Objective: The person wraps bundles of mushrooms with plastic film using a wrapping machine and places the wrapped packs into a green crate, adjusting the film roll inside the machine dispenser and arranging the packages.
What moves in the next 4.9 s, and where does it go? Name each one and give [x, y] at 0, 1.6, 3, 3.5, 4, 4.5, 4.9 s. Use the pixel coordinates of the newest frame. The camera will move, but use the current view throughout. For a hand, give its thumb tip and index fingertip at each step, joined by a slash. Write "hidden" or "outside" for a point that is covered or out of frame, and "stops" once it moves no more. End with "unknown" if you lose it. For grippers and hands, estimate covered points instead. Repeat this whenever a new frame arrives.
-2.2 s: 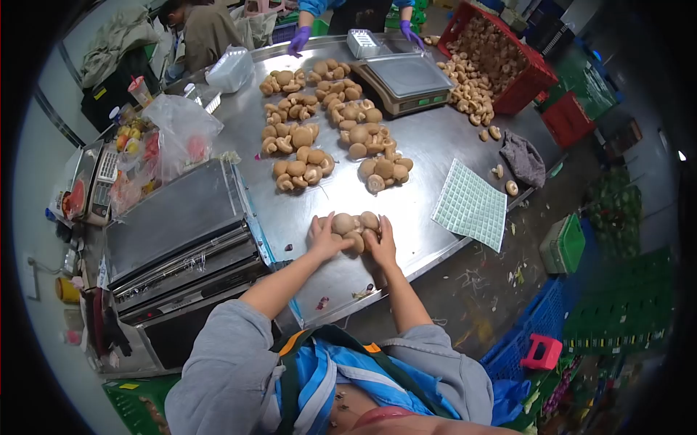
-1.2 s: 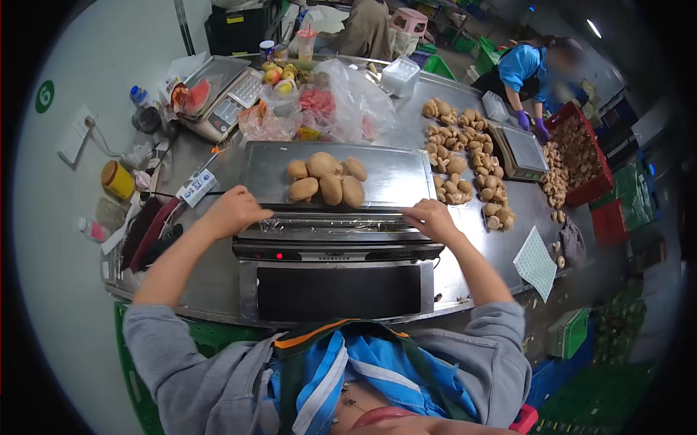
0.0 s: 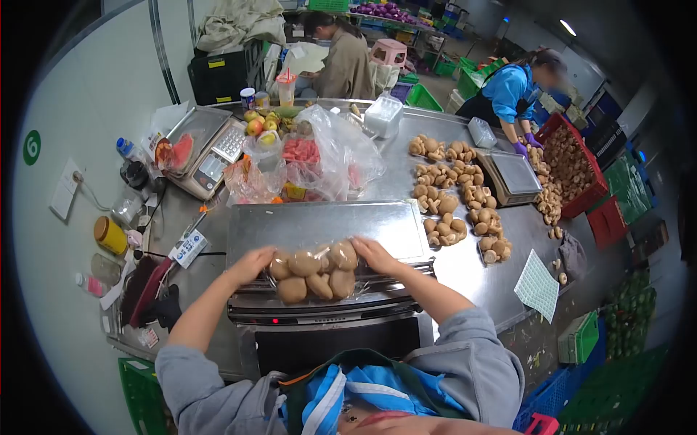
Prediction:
clear tray of mushrooms: [314, 272] outside hidden hidden hidden hidden hidden
clear tray of mushrooms: [445, 229] [445, 229] [445, 229] [442, 232] [471, 279] [471, 241] [317, 245]
clear plastic wrapping film: [316, 263] [325, 288] stops
left hand: [273, 250]/[282, 254] outside/[363, 427] [216, 401]/[216, 397] [412, 344]/[416, 341] [467, 280]/[461, 263] [468, 250]/[452, 228] [307, 244]/[285, 229]
right hand: [354, 240]/[348, 241] [379, 415]/[357, 390] [416, 344]/[419, 333] [445, 230]/[449, 222] [497, 272]/[501, 270] [496, 245]/[500, 232] [347, 235]/[354, 225]

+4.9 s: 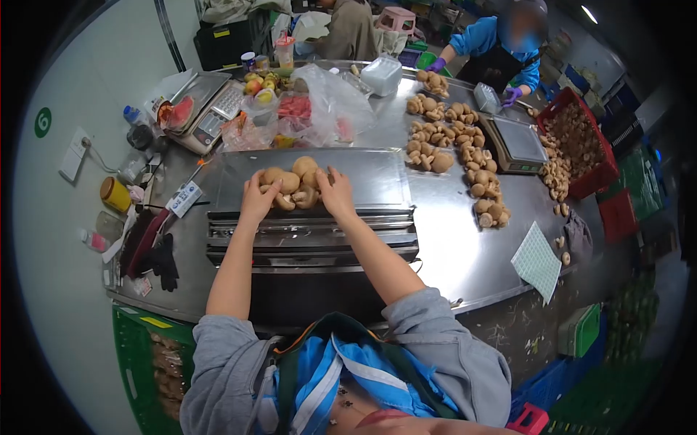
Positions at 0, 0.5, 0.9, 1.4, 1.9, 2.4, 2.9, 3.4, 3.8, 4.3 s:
clear tray of mushrooms: [292, 185] [286, 184] [286, 184] [286, 184] [286, 275] [307, 328] [312, 364] [192, 399] [166, 430] [177, 431]
clear plastic wrapping film: [305, 229] [298, 227] [291, 217] [298, 182] [294, 258] [309, 230] stops
left hand: [279, 182]/[263, 169] [220, 228]/[231, 224] [194, 200]/[202, 202] [254, 174]/[260, 172] [247, 259]/[255, 272] [248, 319]/[250, 332] [288, 354]/[310, 348] [188, 401]/[181, 384] [149, 433]/[149, 428] [163, 428]/outside
right hand: [319, 174]/[330, 168] [369, 230]/[349, 218] [376, 207]/[372, 211] [321, 167]/[318, 167] [333, 247]/[322, 260] [366, 319]/[365, 327] [320, 349]/[314, 347] [211, 394]/[192, 356] [186, 424]/[171, 406] [179, 407]/[174, 397]

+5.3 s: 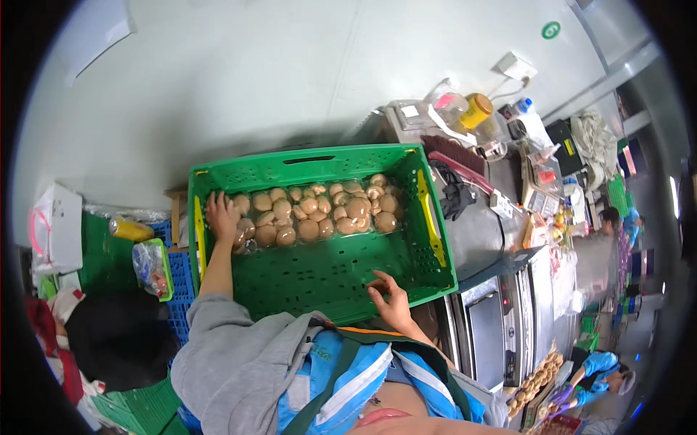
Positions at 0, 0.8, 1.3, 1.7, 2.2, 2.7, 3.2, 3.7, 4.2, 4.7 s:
clear tray of mushrooms: [516, 381] [516, 381] [513, 385] [494, 409] [554, 360] [554, 315] [554, 315] [538, 309] [542, 329] [501, 348]
clear plastic wrapping film: [516, 324] [516, 324] [516, 324] [516, 324] [516, 324] [523, 323] [517, 322] [536, 303] [532, 322] [516, 322]
left hand: [233, 203]/[223, 192] [494, 315]/[496, 317] [506, 409]/[507, 409] [502, 406]/[510, 392] [552, 359]/[567, 341] [544, 292]/[552, 291] [536, 296]/[540, 302] [556, 283]/[555, 282] [551, 306]/[544, 306] [503, 319]/[496, 320]
right hand: [372, 290]/[378, 272] [515, 405]/[517, 404] [513, 382]/[521, 380] [497, 419]/[497, 423] [555, 370]/[558, 373] [541, 355]/[551, 347] [530, 360]/[531, 358] [559, 319]/[557, 317] [555, 346]/[546, 340] [498, 372]/[492, 371]

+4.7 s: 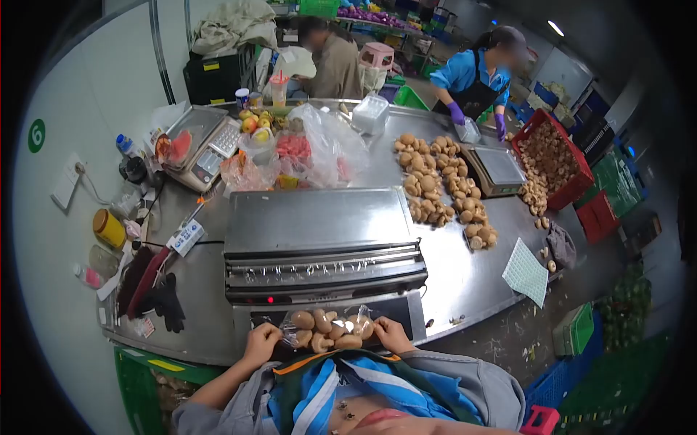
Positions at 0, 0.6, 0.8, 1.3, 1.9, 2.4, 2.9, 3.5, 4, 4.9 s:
clear tray of mushrooms: [327, 330] [350, 377] [348, 404] [195, 422] [217, 385] hidden hidden hidden hidden hidden
clear tray of mushrooms: [430, 211] [430, 211] [430, 211] [430, 211] [430, 211] [430, 211] [432, 214] [460, 274] [454, 221] [311, 223]
left hand: [277, 329]/[278, 335] [329, 387]/[338, 376] [344, 405]/[359, 389] [192, 426]/[188, 409] [213, 390]/[219, 391] [231, 348]/[233, 347] [374, 310]/[374, 306] [457, 259]/[445, 245] [449, 225]/[430, 199] [247, 265]/[263, 262]
right hand: [375, 322]/[374, 324] [349, 370]/[346, 367] [369, 374]/[357, 369] outside/[202, 412] [296, 376]/[296, 357] [455, 241]/[459, 233] [437, 216]/[440, 210] [479, 266]/[487, 261] [470, 224]/[484, 210] [382, 264]/[367, 254]

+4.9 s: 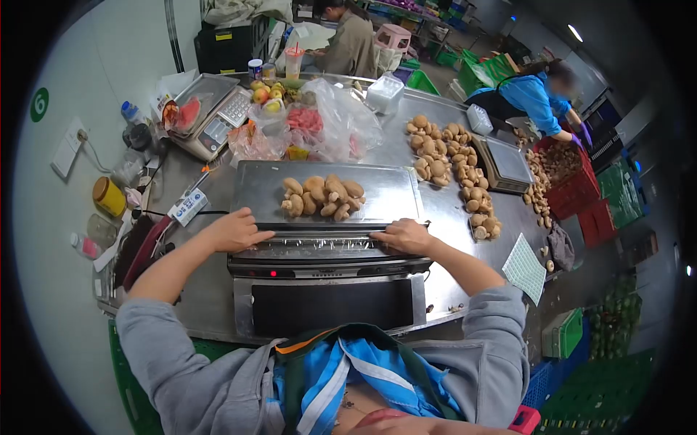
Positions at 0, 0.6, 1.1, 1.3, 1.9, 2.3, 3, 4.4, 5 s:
clear tray of mushrooms: [322, 197] [322, 197] [325, 227] [325, 226] [328, 310] [333, 342] [340, 370] hidden hidden
clear tray of mushrooms: [485, 226] [485, 226] [485, 226] [485, 226] [485, 226] [485, 226] [485, 226] [489, 228] [474, 244]
clear plastic wrapping film: [321, 243] [320, 188] [323, 221] [323, 220] [328, 244] stops
left hand: [253, 237]/[270, 234] [284, 163]/[288, 160] [282, 212]/[284, 218] [281, 206]/[280, 215] [277, 300]/[279, 312] [299, 354]/[299, 349] [318, 379]/[327, 367] [344, 327]/[342, 324] [465, 266]/[458, 251]
right hand: [391, 244]/[377, 233] [351, 161]/[347, 160] [365, 201]/[358, 198] [367, 202]/[361, 208] [374, 303]/[374, 305] [364, 339]/[359, 341] [340, 368]/[327, 344] [496, 239]/[501, 235] [476, 243]/[483, 235]

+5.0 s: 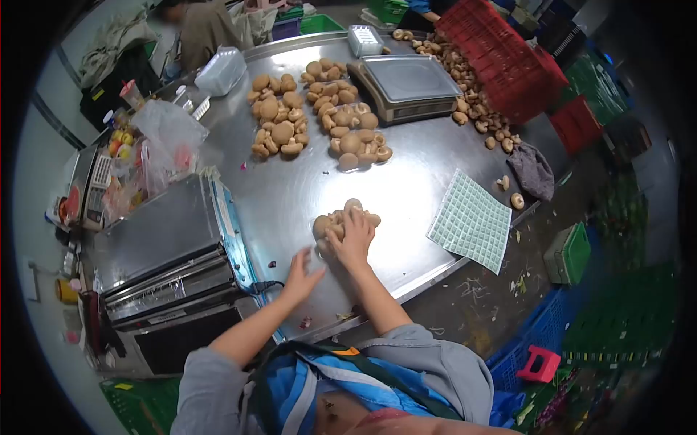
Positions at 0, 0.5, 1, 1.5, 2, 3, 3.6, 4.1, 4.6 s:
clear tray of mushrooms: [345, 224] [319, 213] [145, 237] [125, 253] [116, 257] [104, 265] [104, 265] [104, 265] [111, 291]
clear plastic wrapping film: [163, 287] [163, 287] [163, 287] [163, 287] [163, 287] [168, 282] [169, 278] [148, 223] [158, 261]
left hand: [322, 269]/[310, 247] [295, 215]/[280, 203] [123, 223]/[130, 221] [119, 292]/[111, 275] [114, 276]/[101, 260] [103, 310]/[108, 304] [110, 308]/[113, 302] [90, 223]/[93, 218] [105, 285]/[112, 286]
right hand: [334, 230]/[345, 214] [323, 211]/[339, 188] [126, 236]/[140, 212] [133, 244]/[141, 223] [128, 258]/[126, 243] [163, 248]/[164, 242] [172, 290]/[158, 283] [125, 188]/[128, 186] [137, 259]/[143, 257]

